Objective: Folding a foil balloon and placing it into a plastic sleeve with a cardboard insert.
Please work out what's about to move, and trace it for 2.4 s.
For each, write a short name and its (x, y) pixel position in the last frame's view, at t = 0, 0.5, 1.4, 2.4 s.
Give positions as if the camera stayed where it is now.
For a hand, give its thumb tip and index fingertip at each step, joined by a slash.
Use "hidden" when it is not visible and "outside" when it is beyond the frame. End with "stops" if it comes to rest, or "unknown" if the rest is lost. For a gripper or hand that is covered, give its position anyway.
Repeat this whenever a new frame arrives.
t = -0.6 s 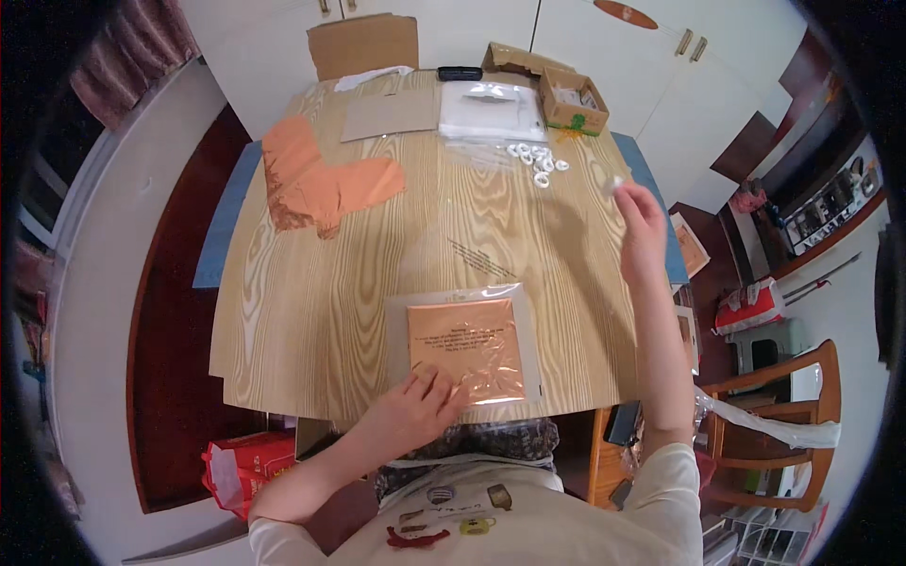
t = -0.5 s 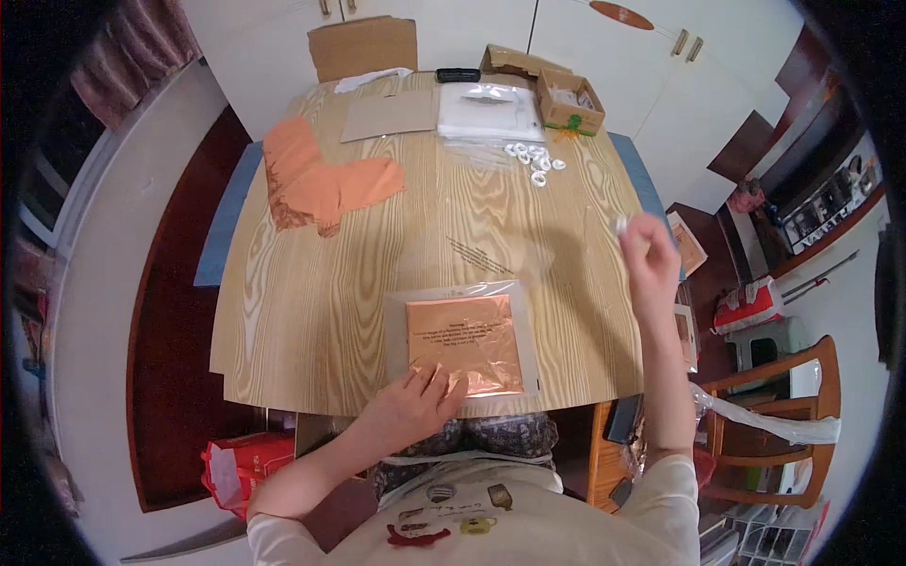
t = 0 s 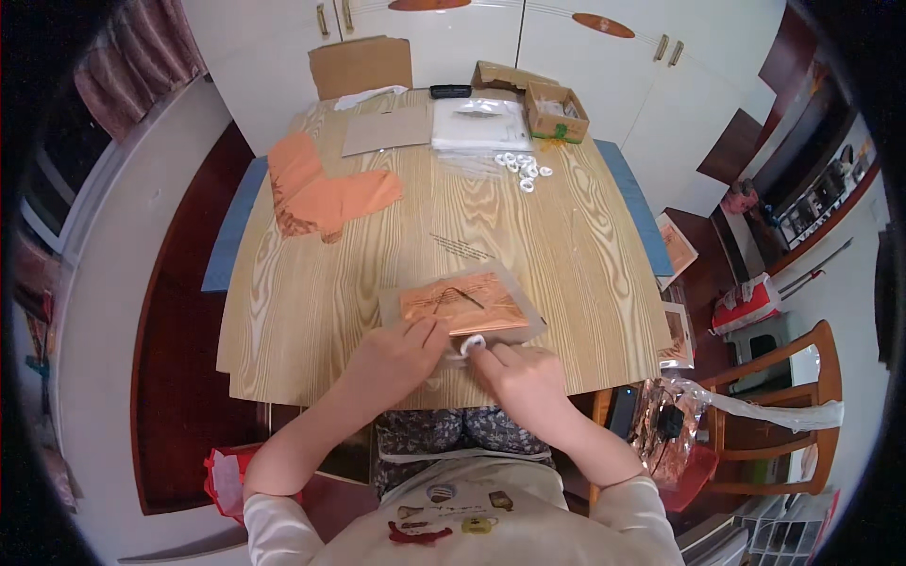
plastic sleeve with folded copper foil balloon and cardboard: (462, 307) (460, 309) (451, 321) (448, 320)
left hand: (425, 350)/(436, 327) (431, 356)/(438, 332) (432, 386)/(439, 366) (490, 377)/(489, 328)
right hand: (488, 367)/(482, 354) (460, 382)/(467, 348) (500, 241)/(495, 237) (562, 356)/(549, 352)

